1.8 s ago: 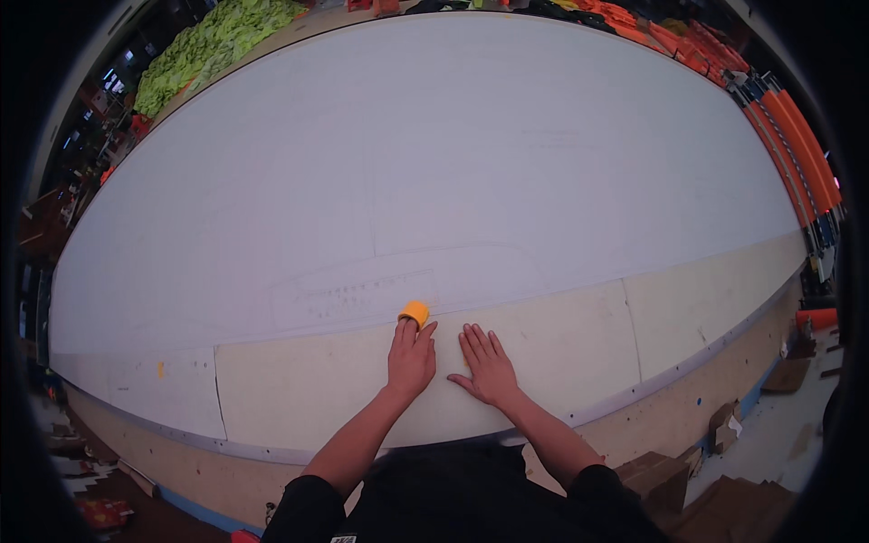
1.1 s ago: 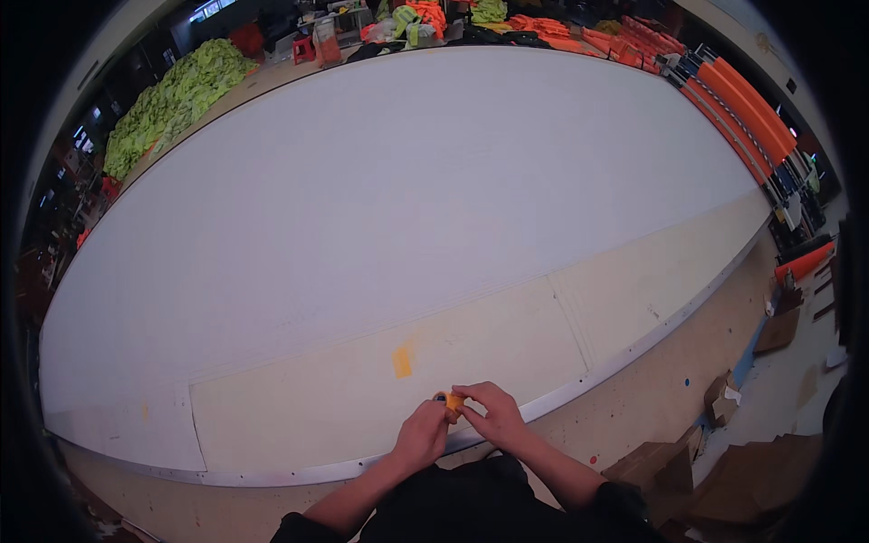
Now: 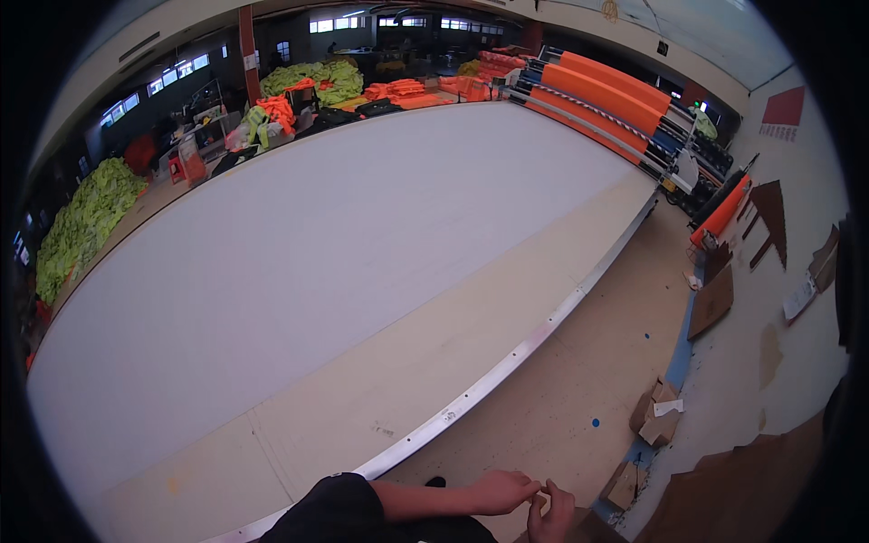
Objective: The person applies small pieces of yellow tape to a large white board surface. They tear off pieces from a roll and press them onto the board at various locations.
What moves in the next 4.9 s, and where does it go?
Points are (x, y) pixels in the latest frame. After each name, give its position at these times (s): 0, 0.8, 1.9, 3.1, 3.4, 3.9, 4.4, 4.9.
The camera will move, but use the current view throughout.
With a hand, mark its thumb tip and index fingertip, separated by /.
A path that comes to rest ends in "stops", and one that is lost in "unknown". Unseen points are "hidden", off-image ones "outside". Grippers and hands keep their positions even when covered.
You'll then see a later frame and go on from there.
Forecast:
yellow tape roll: hidden hidden (565, 242) (546, 307) (544, 307) stops
short yellow tape piece: hidden hidden (579, 235) (540, 248) (540, 247) (541, 246) (549, 242) (547, 242)
left hand: (527, 495)/(532, 489) (624, 324)/(618, 322) (565, 242)/(562, 244) (535, 290)/(540, 297) (534, 290)/(539, 298) (533, 290)/(538, 298) (528, 292)/(535, 300) (525, 293)/(533, 302)
right hand: (540, 494)/(551, 481) (632, 324)/(632, 320) (576, 238)/(569, 229) (535, 253)/(542, 250) (536, 252)/(542, 250) (537, 251)/(542, 248) stops

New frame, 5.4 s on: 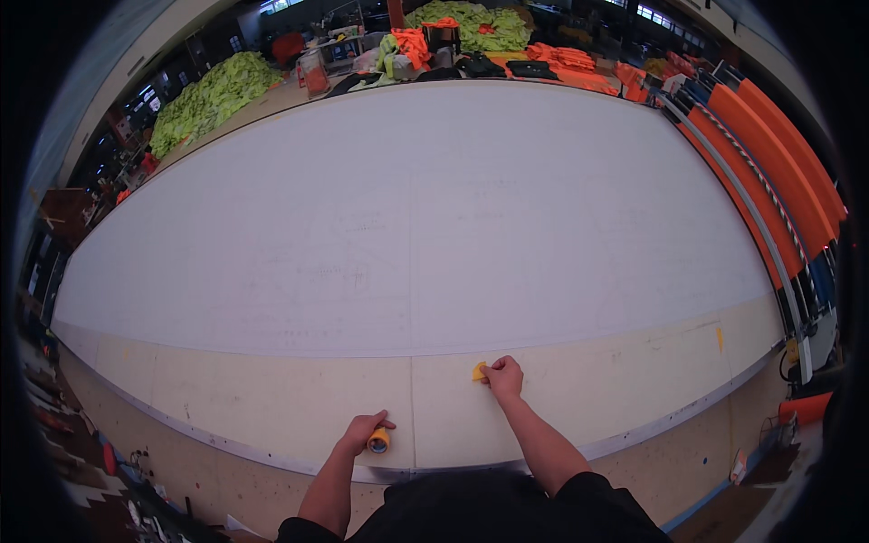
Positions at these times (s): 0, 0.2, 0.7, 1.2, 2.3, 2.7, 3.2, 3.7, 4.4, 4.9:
yellow tape roll: (379, 440) (380, 440) (381, 440) (381, 441) (381, 441) (404, 466) (483, 485) (531, 535) (681, 509) (695, 423)
left hand: (384, 412)/(391, 426) (385, 411)/(392, 425) (386, 412)/(393, 426) (385, 413)/(391, 428) (384, 411)/(391, 424) (392, 451)/(402, 447) (481, 490)/(477, 457) outside/(539, 510) (685, 505)/(681, 501) (702, 420)/(694, 417)
right hand: (482, 367)/(494, 369) (478, 366)/(490, 369) (469, 367)/(482, 371) (467, 370)/(480, 371) (453, 402)/(464, 368) (450, 421)/(458, 383) (484, 485)/(484, 468) (542, 522)/(541, 508) (692, 508)/(701, 498) (719, 426)/(721, 420)

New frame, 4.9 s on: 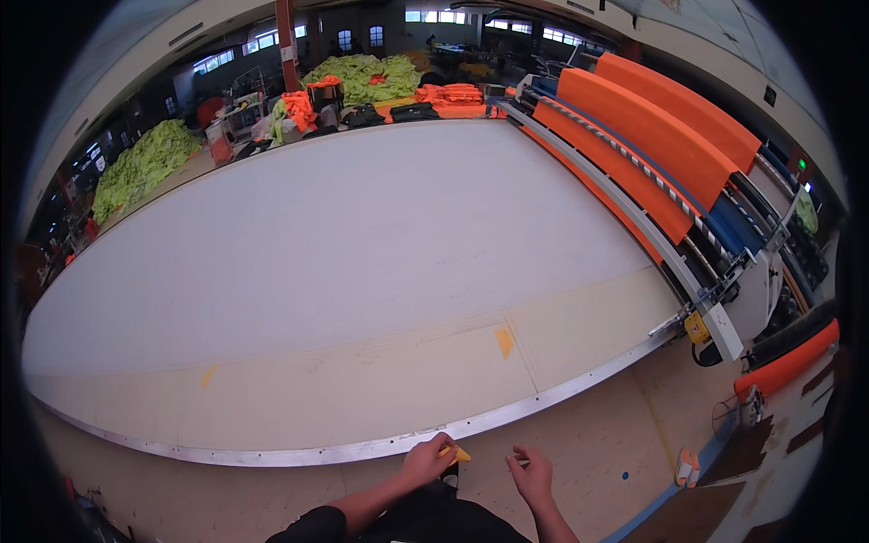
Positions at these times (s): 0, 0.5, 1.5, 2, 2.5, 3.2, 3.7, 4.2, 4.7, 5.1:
yellow tape roll: (449, 453) (449, 391) (459, 391) (454, 401) (448, 413) (449, 411) (451, 404) (445, 408) (442, 410) (440, 398)
long yellow tape strip: (505, 341) (505, 341) (503, 341) (503, 335) (500, 340) (539, 290) (498, 331) (496, 330) (492, 330) (526, 294)
left hand: (457, 450)/(451, 446) (452, 388)/(446, 386) (460, 386)/(456, 386) (454, 395)/(451, 394) (448, 406)/(445, 405) (446, 406)/(444, 403) (443, 397)/(441, 395) (436, 401)/(435, 400) (432, 403)/(430, 400) (430, 393)/(428, 390)
right hand: (509, 459)/(515, 450) (504, 353)/(505, 345) (502, 350)/(501, 347) (512, 360)/(506, 331) (509, 362)/(501, 336) (529, 317)/(540, 296) (503, 355)/(496, 340) (504, 354)/(487, 331) (502, 355)/(493, 332) (520, 317)/(528, 298)

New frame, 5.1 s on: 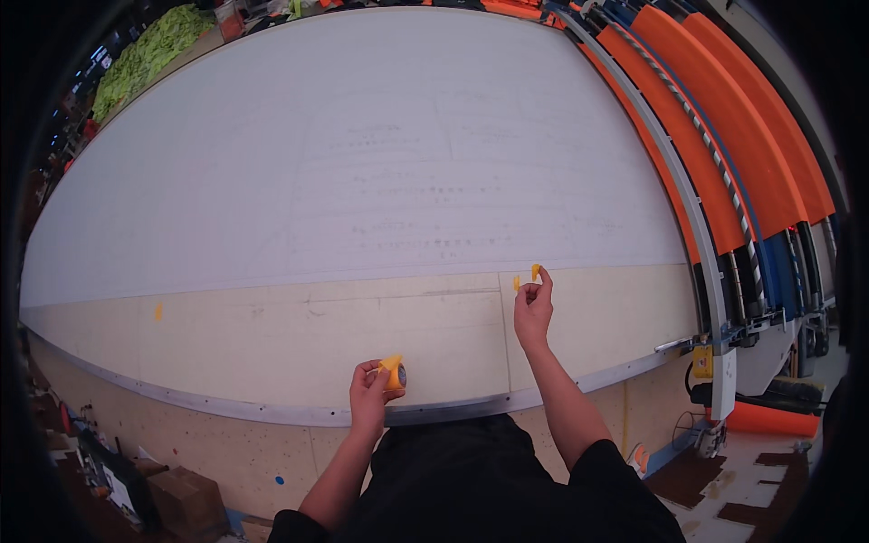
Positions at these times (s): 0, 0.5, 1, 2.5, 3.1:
yellow tape roll: (394, 376) (441, 320) (457, 322) (607, 328) hidden
long yellow tape strip: (534, 273) (422, 372) (449, 356) hidden hidden
left hand: (383, 370)/(382, 363) (398, 317)/(429, 313) (436, 318)/(444, 306) (608, 328)/(603, 325) (591, 340)/(588, 337)
right hand: (518, 292)/(535, 269) (432, 373)/(425, 358) (469, 386)/(459, 366) (616, 322)/(614, 313) (596, 335)/(598, 328)

